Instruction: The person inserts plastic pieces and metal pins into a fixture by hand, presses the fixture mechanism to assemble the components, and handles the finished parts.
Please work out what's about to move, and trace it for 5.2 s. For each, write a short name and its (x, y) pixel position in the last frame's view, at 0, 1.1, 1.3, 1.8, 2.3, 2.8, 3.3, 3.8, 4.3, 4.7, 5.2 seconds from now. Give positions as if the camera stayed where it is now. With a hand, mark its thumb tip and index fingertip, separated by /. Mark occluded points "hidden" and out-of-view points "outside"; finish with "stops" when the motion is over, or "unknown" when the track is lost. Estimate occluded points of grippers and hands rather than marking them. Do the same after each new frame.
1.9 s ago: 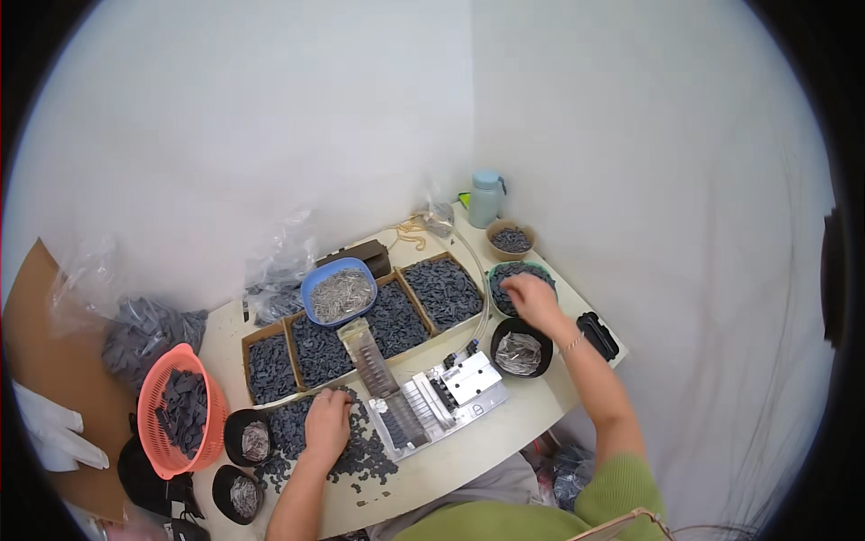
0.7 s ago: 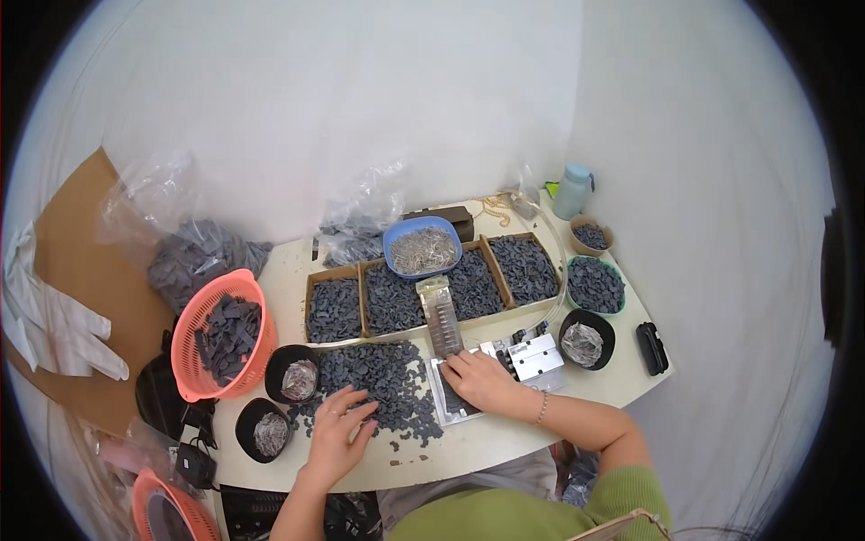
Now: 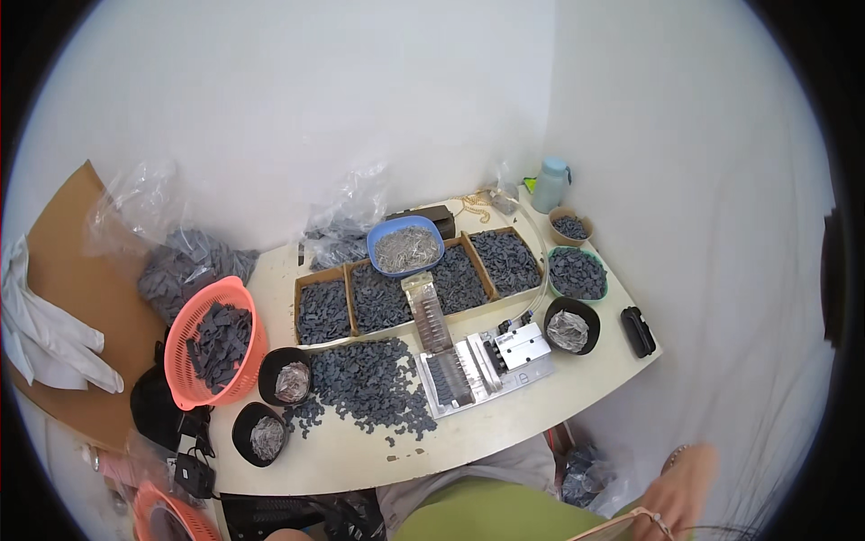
left hand: (329, 474)/(333, 463) (243, 418)/(241, 417) (366, 410)/(365, 409) (455, 407)/(456, 398) (462, 433)/(447, 393) (459, 417)/(438, 371) (467, 431)/(450, 391) (389, 404)/(368, 368) (290, 385)/(288, 379) (282, 384)/(278, 380) (432, 393)/(429, 389)
right hand: outside (576, 335)/(578, 333) (574, 332)/(575, 328) (546, 360)/(547, 347) (470, 394)/(465, 386) (478, 399)/(460, 389) (486, 397)/(466, 387) (474, 415)/(465, 392) (460, 390)/(455, 375) (419, 267)/(419, 264) (414, 253)/(416, 252)

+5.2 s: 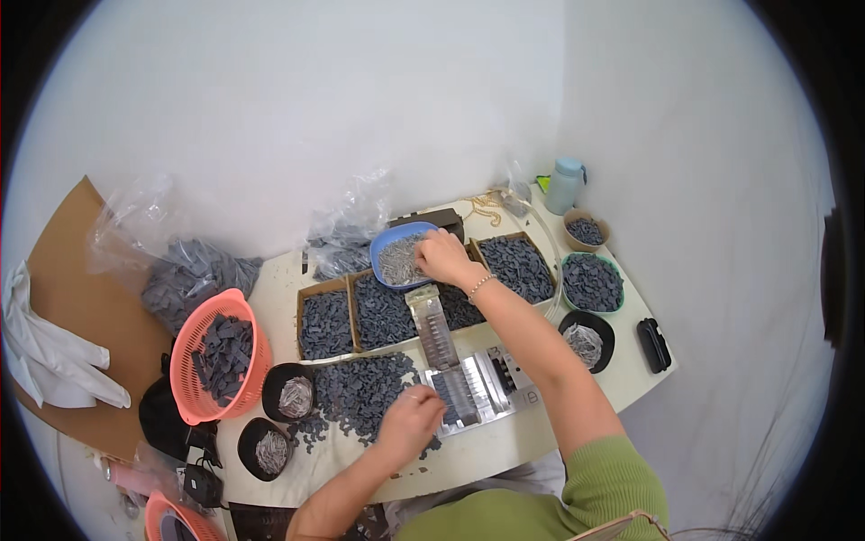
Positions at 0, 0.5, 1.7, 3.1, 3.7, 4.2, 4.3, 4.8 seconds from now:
hinged metal fixture lid: (431, 327) (431, 327) (431, 327) (437, 348) (455, 401) (437, 330) stops
assembled strip of gray plastic links: hidden hidden (451, 405) (451, 405) (450, 401) (449, 398) (449, 397) (409, 371)
left hand: (437, 411)/(434, 407) (458, 424)/(454, 406) (467, 431)/(454, 393) (420, 416)/(406, 389) (420, 413)/(416, 391) (454, 430)/(450, 411) (451, 427)/(448, 413) (391, 369)/(387, 368)
right hand: (420, 261)/(422, 259) (447, 352)/(449, 350) (475, 396)/(461, 375) (448, 353)/(445, 322) (474, 459)/(460, 442) (442, 323)/(437, 288) (442, 330)/(433, 294) (506, 277)/(510, 272)

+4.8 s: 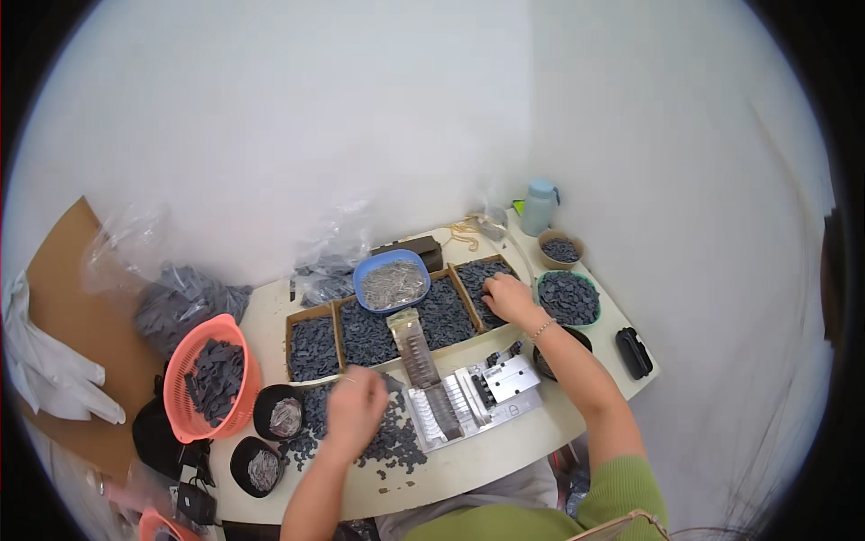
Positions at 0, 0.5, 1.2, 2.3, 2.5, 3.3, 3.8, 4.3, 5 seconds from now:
left hand: (375, 386)/(371, 385) (310, 348)/(309, 341) (432, 437)/(428, 432) (432, 451)/(434, 432) (443, 454)/(442, 432) (389, 328)/(370, 309) (382, 342)/(381, 332) (386, 344)/(385, 340) (374, 354)/(376, 349)
right hand: (485, 297)/(489, 292) (493, 293)/(495, 288) (458, 406)/(450, 399) (492, 443)/(476, 434) (544, 519)/(532, 524) (432, 309)/(438, 296) (435, 332)/(432, 322) (445, 319)/(439, 308) (449, 401)/(434, 388)

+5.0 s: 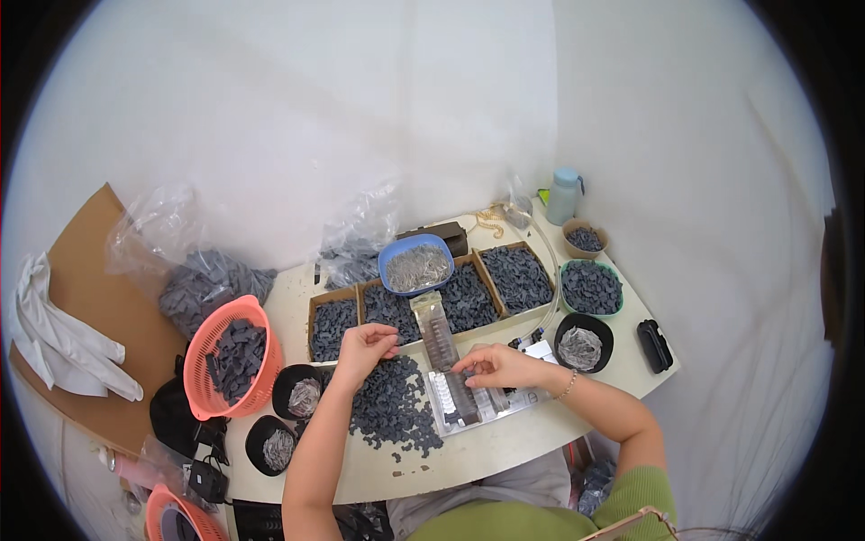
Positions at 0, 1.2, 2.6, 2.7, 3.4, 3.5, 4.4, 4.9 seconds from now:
left hand: (394, 337)/(397, 332) (443, 408)/(443, 402) (406, 341)/(405, 336) (413, 355)/(412, 349) (393, 421)/(399, 414) (381, 412)/(385, 406) stops
right hand: (467, 386)/(453, 372) (463, 383)/(457, 376) (452, 401)/(454, 392) (451, 401)/(454, 393) (468, 421)/(464, 412) (465, 416)/(462, 409) (421, 400)/(418, 395) (421, 416)/(419, 407)

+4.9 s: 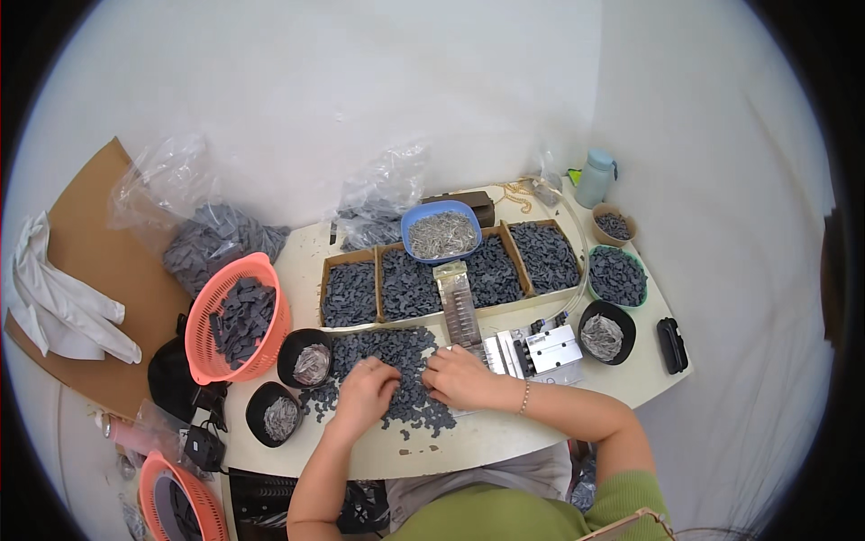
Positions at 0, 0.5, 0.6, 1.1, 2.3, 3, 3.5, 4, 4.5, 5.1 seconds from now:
left hand: (392, 383)/(394, 375) (424, 381)/(420, 377) (434, 377)/(432, 373) (458, 405)/(465, 387) (454, 387)/(461, 370) (434, 354)/(438, 348) (445, 388)/(458, 369) (304, 400)/(303, 389) (285, 409)/(281, 404) (272, 413)/(266, 413)
right hand: (432, 392)/(432, 381) (468, 385)/(470, 376) (469, 396)/(467, 381) (463, 359)/(458, 352) (547, 314)/(537, 303) (608, 274)/(609, 268) (481, 351)/(478, 340) (474, 364)/(464, 356) (497, 339)/(474, 314) (694, 411)/(706, 359)

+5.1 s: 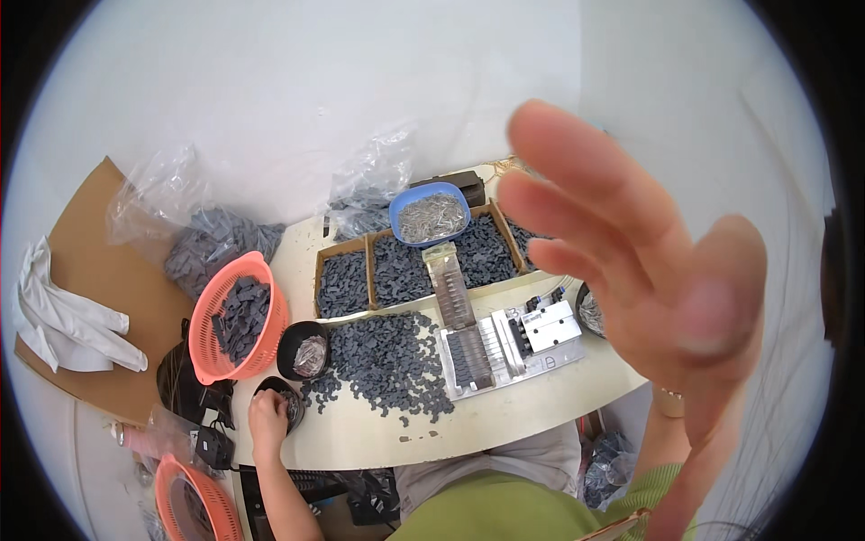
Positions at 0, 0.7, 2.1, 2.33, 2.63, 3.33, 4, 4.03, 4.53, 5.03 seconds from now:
left hand: (286, 401)/(281, 401) (483, 381)/(491, 370) (322, 349)/(318, 344) (318, 348)/(312, 345) (317, 348)/(315, 344) (462, 365)/(463, 353) (470, 376)/(466, 345) (476, 378)/(465, 341) (490, 381)/(468, 336) (496, 399)/(485, 357)
right hand: (689, 405)/(708, 335) (608, 323)/(609, 318) (484, 241)/(483, 237) (460, 237)/(462, 227) (459, 233)/(460, 230) (461, 222)/(464, 222) (491, 347)/(485, 341) (493, 348)/(486, 341) (510, 357)/(496, 338) (506, 361)/(492, 340)

